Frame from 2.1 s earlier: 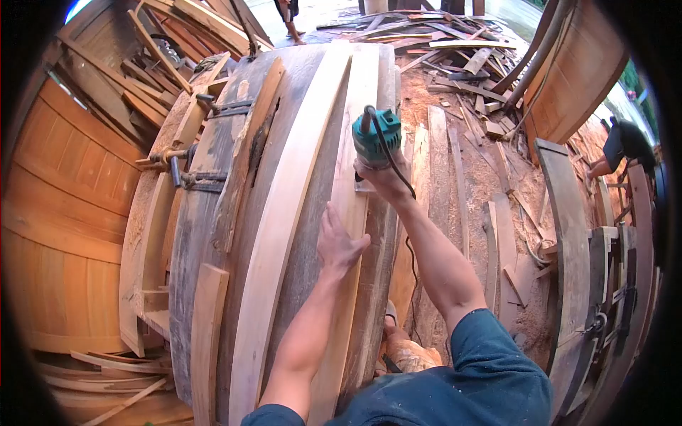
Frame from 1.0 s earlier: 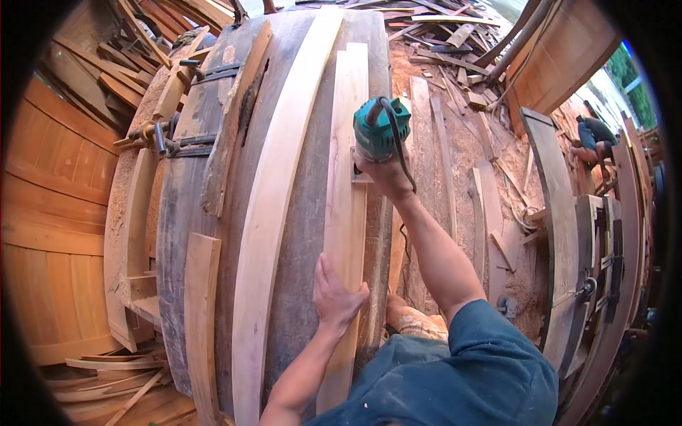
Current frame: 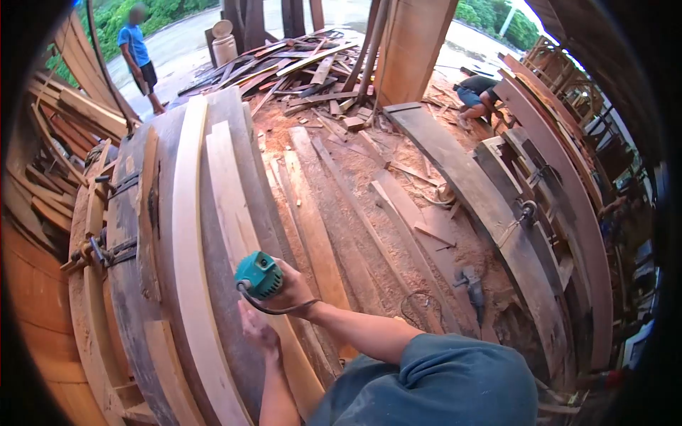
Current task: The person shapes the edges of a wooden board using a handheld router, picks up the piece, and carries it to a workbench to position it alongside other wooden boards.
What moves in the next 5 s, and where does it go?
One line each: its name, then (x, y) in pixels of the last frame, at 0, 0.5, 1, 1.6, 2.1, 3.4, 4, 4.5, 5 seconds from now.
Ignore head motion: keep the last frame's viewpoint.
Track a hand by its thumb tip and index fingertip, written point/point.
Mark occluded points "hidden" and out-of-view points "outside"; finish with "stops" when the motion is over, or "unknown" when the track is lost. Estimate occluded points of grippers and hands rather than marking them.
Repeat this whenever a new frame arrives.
teal handheld trim router: (261, 278) (243, 213) (233, 171) (233, 157) (226, 140) (221, 103) (220, 95) (220, 92) (255, 93)
long pale wooden board: (247, 266) (247, 263) (243, 247) (240, 231) (236, 225) (229, 205) (229, 200) (229, 197) (230, 205)
left hand: (248, 311)/(240, 300) (281, 310)/(239, 303) (282, 310)/(244, 297) (261, 250)/(222, 239) (254, 233)/(216, 227) stops
right hand: (253, 298)/(259, 259) (237, 238)/(241, 214) (223, 193)/(231, 175) (223, 179)/(231, 160) (217, 162)/(223, 149) (211, 123)/(216, 114) (210, 114)/(218, 104) (211, 109)/(214, 101) (241, 113)/(249, 101)

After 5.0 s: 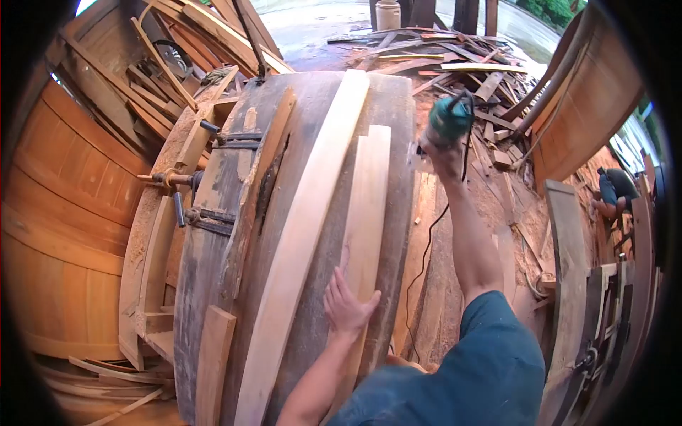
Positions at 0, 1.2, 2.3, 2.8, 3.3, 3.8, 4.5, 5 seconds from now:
teal handheld trim router: (447, 124) (424, 391) (479, 321) (476, 342) (479, 338) (504, 344) (489, 338) (497, 330)
long pale wooden board: (362, 250) (382, 386) (341, 325) (323, 362) (289, 349) (241, 301) (241, 320) (241, 320)
long pale wooden board: (298, 234) (298, 234) (298, 234) (298, 234) (298, 234) (298, 234) (283, 293) (328, 369)
left hand: (376, 294)/(337, 270) (427, 419)/(440, 397) outside/(306, 423) outside outside (223, 384)/(208, 376) (271, 383)/(241, 372) outside
right hand: (421, 142)/(435, 127) (405, 389)/(423, 364) (462, 328)/(468, 316) (469, 339)/(465, 331) (469, 337)/(467, 328) (494, 343)/(486, 334) (483, 338)/(478, 330) (486, 326)/(474, 326)

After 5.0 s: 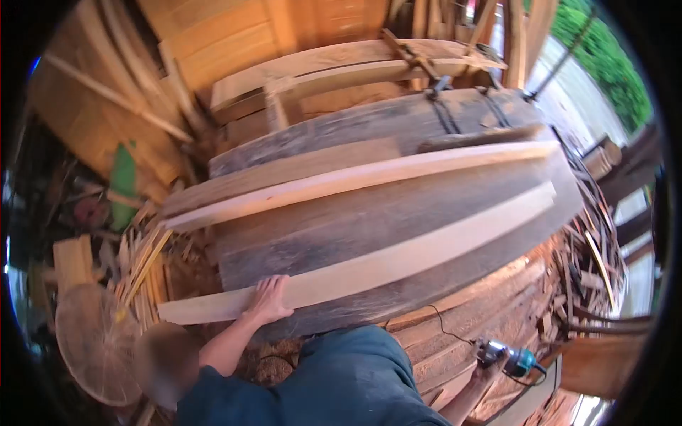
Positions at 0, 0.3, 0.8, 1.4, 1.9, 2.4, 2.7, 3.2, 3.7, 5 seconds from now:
teal handheld trim router: (507, 359) (510, 348) (506, 357) (543, 379) (547, 346) (538, 335) (531, 354) (523, 377) (540, 339) (564, 253)
long pale wooden board: (368, 271) (322, 295) (307, 288) (280, 331) (299, 386) (473, 179) (487, 216) (445, 244) (421, 258) (567, 241)
left hand: (291, 311)/(287, 277) (214, 308)/(212, 309) (194, 294)/(201, 299) (104, 301)/(121, 281) unknown
right hand: (508, 348)/(499, 343) (513, 331)/(504, 325) (519, 338)/(515, 331) (543, 374)/(544, 368) (542, 341)/(541, 338) (531, 332)/(531, 328) (525, 349)/(526, 344) (518, 370)/(517, 366) (529, 335)/(529, 331) (546, 253)/(561, 247)

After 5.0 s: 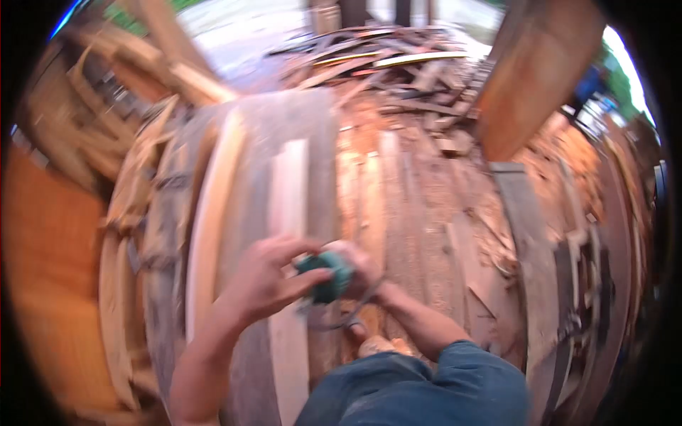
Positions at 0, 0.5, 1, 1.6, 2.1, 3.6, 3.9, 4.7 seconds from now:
teal handheld trim router: (325, 277) (328, 243) (320, 137) (301, 128) (303, 124) (300, 110) (300, 105) (299, 121)
long pale wooden board: (288, 319) (288, 319) (282, 257) (283, 250) (285, 244) (284, 228) (285, 225) (283, 242)
left hand: (314, 268)/(317, 255) (320, 241)/(329, 229) (277, 201)/(268, 195) (294, 170)/(289, 160) (295, 164)/(290, 153) (290, 152)/(287, 146) (290, 147)/(285, 145) (290, 163)/(276, 160)
right hand: (318, 286)/(321, 255) (326, 253)/(336, 221) (298, 164)/(303, 152) (284, 154)/(291, 141) (284, 148)/(294, 135) (282, 135)/(292, 123) (284, 130)/(293, 119) (282, 146)/(291, 131)

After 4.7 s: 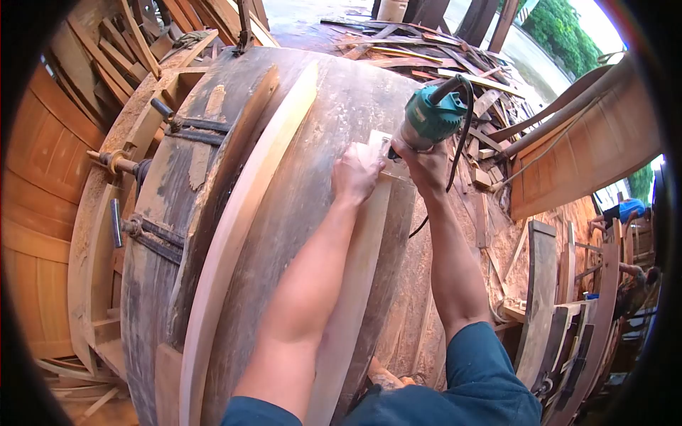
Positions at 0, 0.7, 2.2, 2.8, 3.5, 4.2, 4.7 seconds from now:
teal handheld trim router: (429, 120) (426, 166) (372, 332) (372, 294) (377, 232) (380, 164) (378, 131)
long pale wooden board: (356, 272) (350, 295) (320, 350) (318, 339) (317, 333) (320, 322) (321, 307)
left hand: (385, 165)/(360, 150) (376, 205)/(369, 191) (329, 339)/(324, 322) (324, 313)/(299, 288) (347, 318)/(296, 284) (344, 316)/(297, 282) (342, 316)/(295, 282)
right hand: (394, 141)/(409, 127) (386, 186)/(402, 170) (335, 345)/(345, 325) (338, 313)/(347, 301) (338, 264)/(358, 236) (342, 195)/(362, 170) (342, 160)/(361, 139)

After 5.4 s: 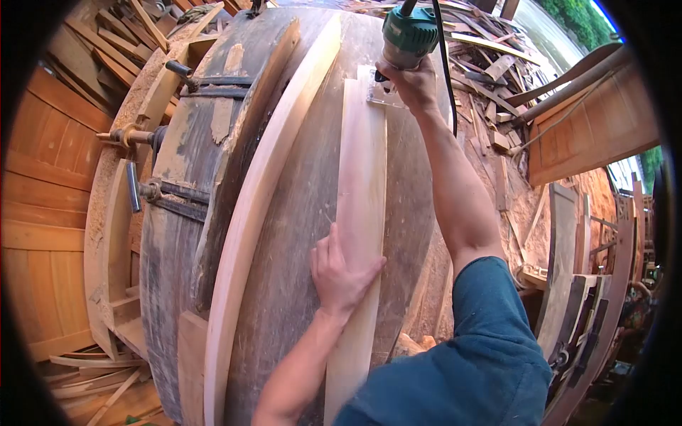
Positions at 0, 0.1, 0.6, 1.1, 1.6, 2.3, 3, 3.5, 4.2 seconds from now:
teal handheld trim router: (408, 39) (407, 36) (451, 30) (510, 131) (480, 135) (477, 130) (467, 177) (463, 233) (445, 310)
long pale wooden board: (360, 236) (360, 235) (360, 239) (399, 236) (401, 228) (398, 229) (404, 222) (396, 256) (386, 308)
left hand: (383, 262)/(333, 225) (383, 261)/(333, 225) (383, 280)/(332, 241) (412, 286)/(378, 246) (421, 176)/(409, 151) (418, 165)/(412, 146) (412, 210)/(412, 193) (402, 253)/(402, 234) (389, 312)/(390, 296)
right hand: (377, 65)/(397, 50) (378, 62)/(396, 48) (420, 46)/(433, 38) (476, 151)/(487, 130) (449, 160)/(457, 140) (442, 152)/(451, 135) (441, 195)/(447, 178) (430, 258)/(444, 233) (409, 327)/(419, 314)

